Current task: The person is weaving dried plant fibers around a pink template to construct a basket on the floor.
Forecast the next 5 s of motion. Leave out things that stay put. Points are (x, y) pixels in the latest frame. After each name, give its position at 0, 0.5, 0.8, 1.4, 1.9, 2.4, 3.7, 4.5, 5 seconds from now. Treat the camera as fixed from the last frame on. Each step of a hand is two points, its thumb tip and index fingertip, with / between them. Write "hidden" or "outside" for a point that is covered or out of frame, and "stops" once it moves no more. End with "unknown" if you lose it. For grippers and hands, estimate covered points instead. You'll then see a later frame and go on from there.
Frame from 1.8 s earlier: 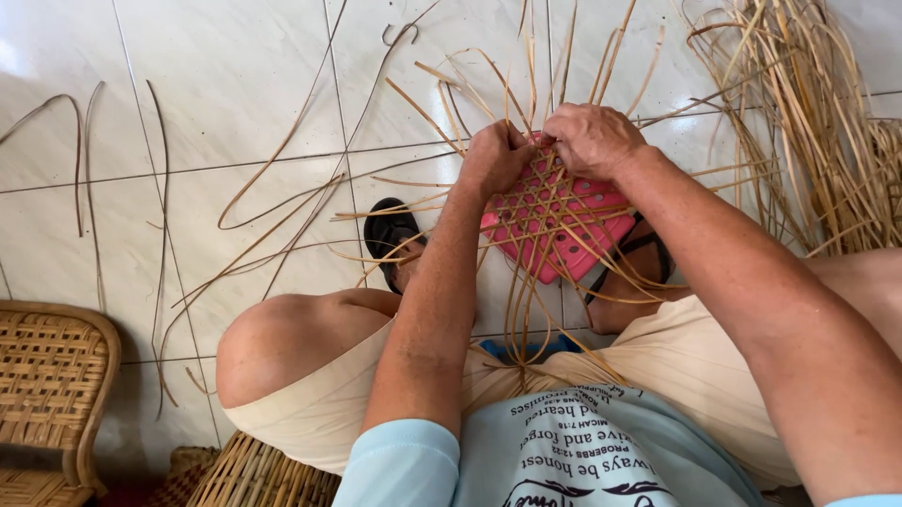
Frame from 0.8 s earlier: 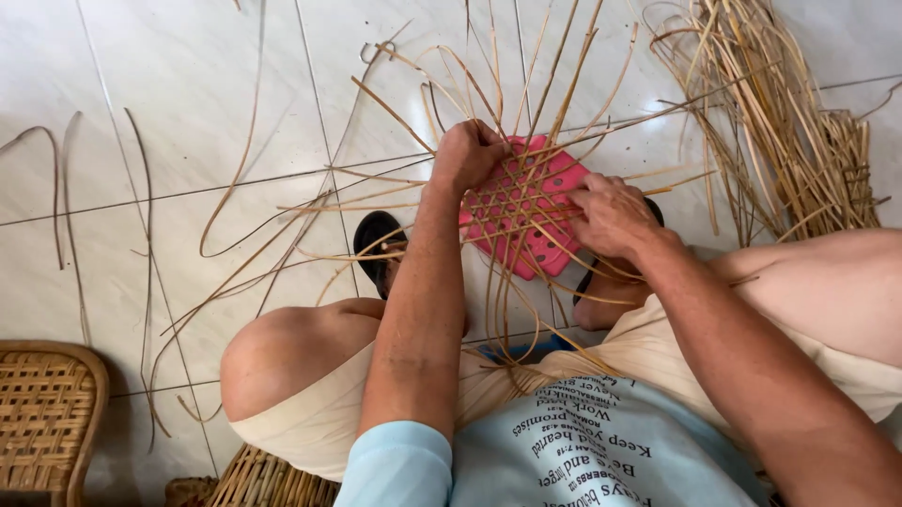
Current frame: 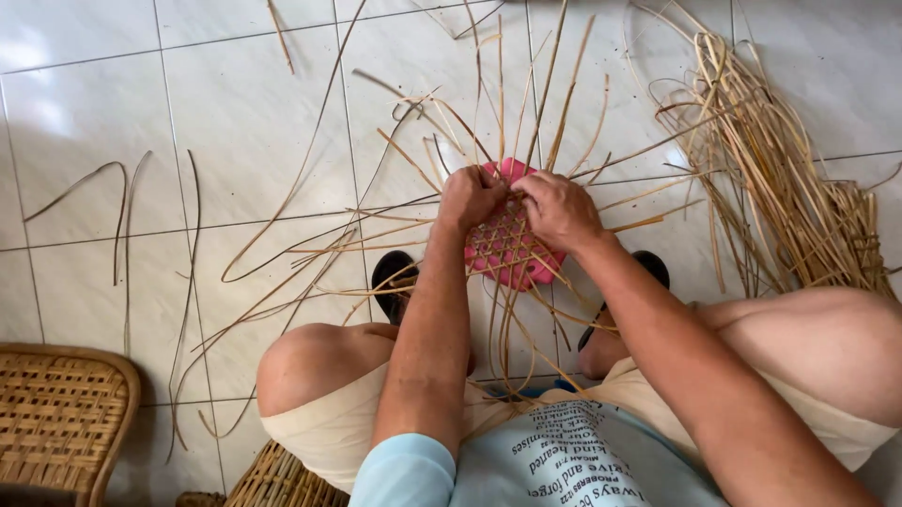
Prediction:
long rattan weaving strand: (225, 276) (234, 271) (228, 272) (231, 273) (231, 274) (232, 273) (187, 150) (198, 138) (211, 130)
left hand: (504, 191)/(498, 193) (505, 186)/(493, 188) (503, 187)/(491, 189) (500, 191)/(491, 191) (499, 190)/(492, 190) (503, 188)/(493, 190) (347, 105)/(336, 94) (488, 174)/(492, 165) (477, 184)/(477, 191)
right hand: (524, 201)/(512, 187) (516, 193)/(507, 185) (516, 193)/(508, 184) (517, 196)/(518, 181) (521, 199)/(510, 188) (524, 195)/(508, 187) (520, 218)/(506, 188) stops

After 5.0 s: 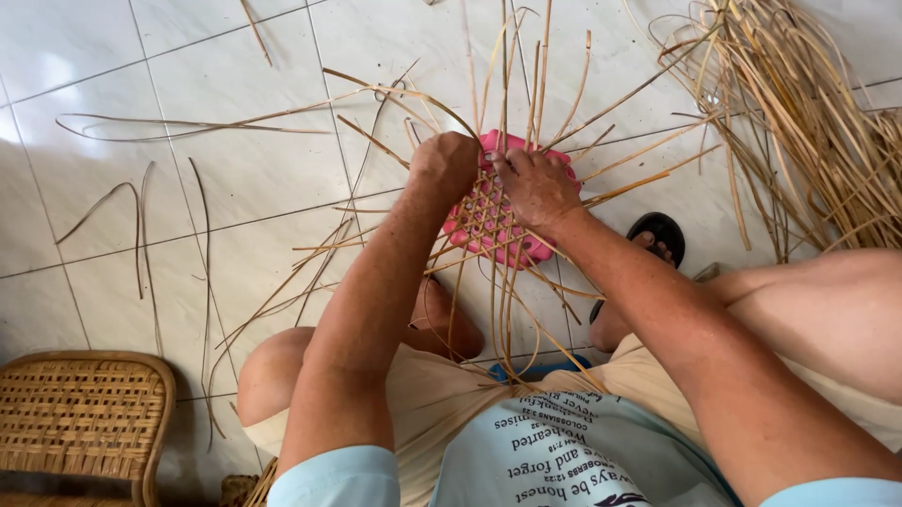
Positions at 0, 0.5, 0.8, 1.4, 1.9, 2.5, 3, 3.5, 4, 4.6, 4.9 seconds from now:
long rattan weaving strand: (183, 134) (207, 99) (207, 99) (214, 108) (211, 112) (211, 108) (213, 102) (213, 102) (213, 102) (209, 101) (200, 107)
left hand: (465, 157)/(467, 165) (483, 153)/(475, 143) (487, 168)/(482, 168) (485, 177)/(481, 167) (485, 178)/(482, 173) (484, 178)/(474, 174) (488, 137)/(493, 131) (500, 123)/(506, 119) (499, 137)/(495, 131) (470, 167)/(467, 165) (471, 170)/(468, 165)
right hand: (511, 191)/(495, 159) (516, 195)/(498, 162) (508, 189)/(498, 172) (514, 187)/(494, 165) (509, 190)/(490, 168) (506, 201)/(487, 172) (511, 206)/(483, 165) (513, 207)/(486, 176) (513, 208)/(486, 171) stops

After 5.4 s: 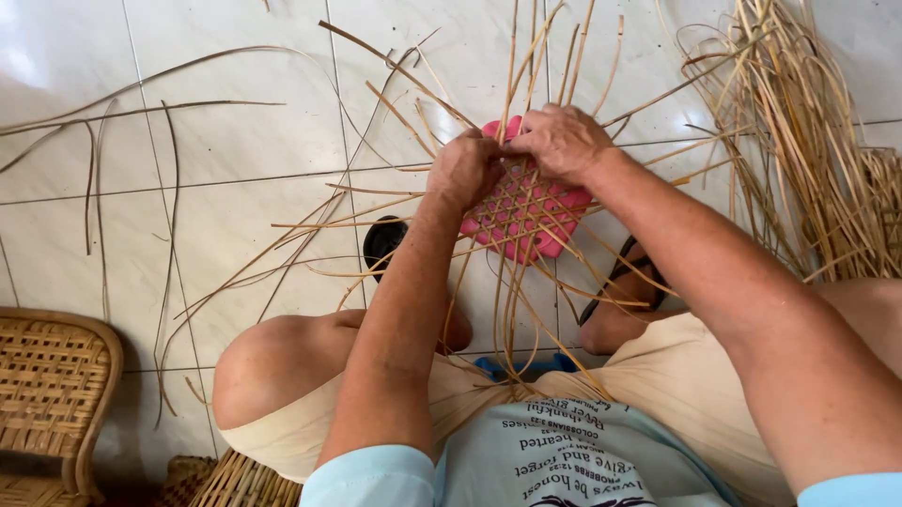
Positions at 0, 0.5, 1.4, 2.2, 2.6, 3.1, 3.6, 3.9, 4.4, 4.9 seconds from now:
long rattan weaving strand: (197, 61) (193, 56) (197, 56) (205, 56) (208, 57) (202, 83) (253, 115) (237, 107) (290, 58) (319, 72)
left hand: (500, 164)/(503, 156) (498, 165)/(498, 159) (498, 169)/(492, 166) (526, 156)/(525, 147) (514, 153)/(526, 144) (407, 107)/(409, 93) (221, 85)/outside (514, 184)/(505, 176) (499, 142)/(518, 138) (525, 121)/(516, 111)
right hand: (537, 139)/(510, 151) (524, 133)/(522, 139) (532, 131)/(525, 142) (552, 159)/(549, 159) (548, 180)/(525, 156) (547, 193)/(520, 138) (556, 181)/(521, 142) (563, 186)/(527, 147) (558, 189)/(528, 155) (558, 189)/(529, 154)

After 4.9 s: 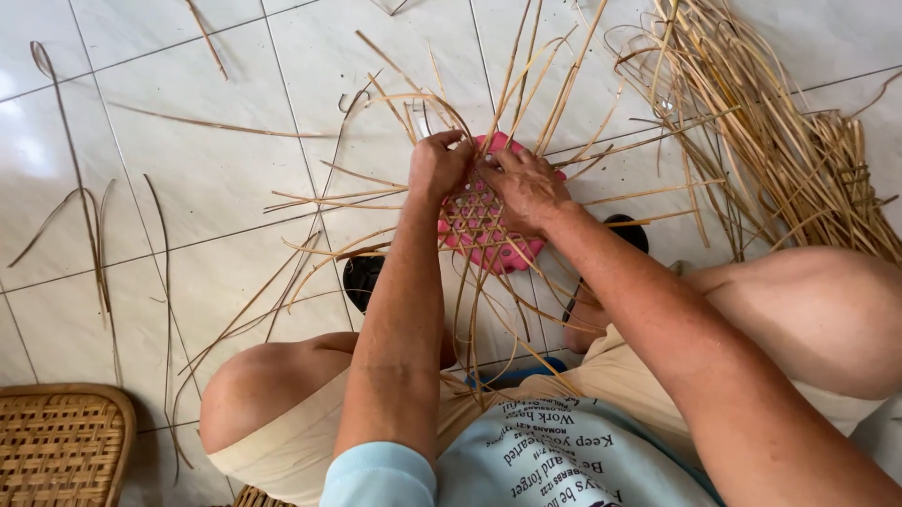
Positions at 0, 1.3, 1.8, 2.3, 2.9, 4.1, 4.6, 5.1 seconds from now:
long rattan weaving strand: (268, 132) (284, 123) (278, 118) (246, 183) (207, 158) (218, 158) (200, 160) (212, 161)
left hand: (470, 142)/(463, 134) (474, 143)/(488, 138) (483, 138)/(476, 123) (423, 163)/(419, 155) (311, 149)/(312, 105) (469, 181)/(469, 169) stops
right hand: (509, 201)/(477, 173) (510, 209)/(481, 180) (512, 210)/(484, 179) (512, 218)/(478, 163) (513, 214)/(479, 156) (511, 181)/(482, 164) (476, 145)/(454, 141) (505, 169)/(495, 163)

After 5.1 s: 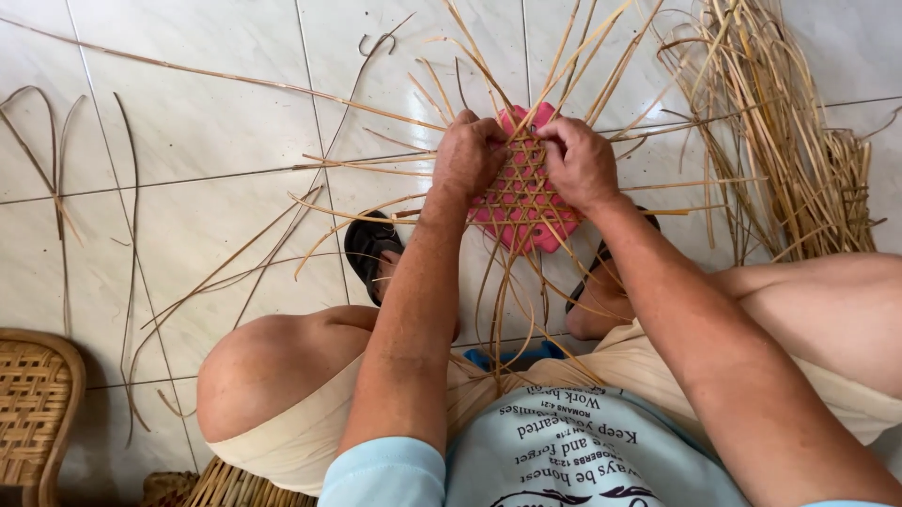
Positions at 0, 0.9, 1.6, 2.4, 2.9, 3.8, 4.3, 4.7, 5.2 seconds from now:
long rattan weaving strand: (240, 77) (246, 76) (240, 80) outside (445, 12) (432, 30) (434, 6) (448, 30) (451, 41)
left hand: (505, 153)/(503, 141) (504, 152)/(502, 140) (501, 147)/(509, 140) (501, 112)/(512, 114) (518, 105)/(508, 105) (496, 107)/(505, 78) (483, 52)/(480, 11) (508, 139)/(513, 111) (504, 135)/(508, 120)
right hand: (548, 142)/(539, 135) (520, 126)/(508, 118) (512, 120)/(505, 114) (530, 138)/(529, 117) (533, 132)/(534, 120) (535, 133)/(527, 126) (531, 142)/(528, 131) stops

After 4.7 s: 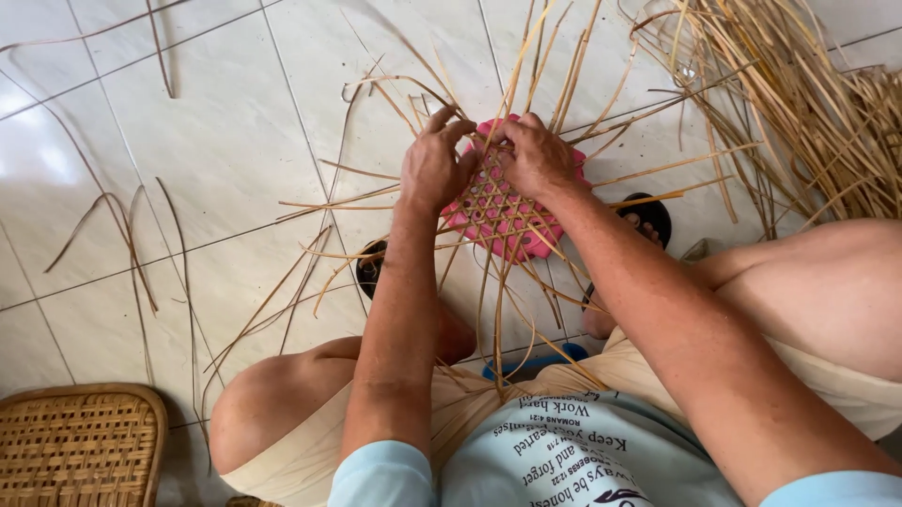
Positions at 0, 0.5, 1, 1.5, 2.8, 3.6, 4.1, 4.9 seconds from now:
long rattan weaving strand: (381, 77) (390, 85) (370, 93) (251, 62) (271, 195) (234, 167) (219, 174) (227, 166)
left hand: (475, 156)/(475, 130) (472, 153)/(474, 138) (475, 145)/(470, 152) (472, 152)/(482, 151) (184, 104)/(202, 84) (479, 185)/(479, 161) (482, 183)/(482, 157) (478, 182)/(474, 164)
right hand: (500, 158)/(495, 145) (503, 156)/(494, 145) (501, 156)/(497, 140) (505, 158)/(503, 146) (491, 174)/(500, 152) (497, 173)/(501, 151) (495, 127)/(493, 121) (493, 141)/(501, 137)

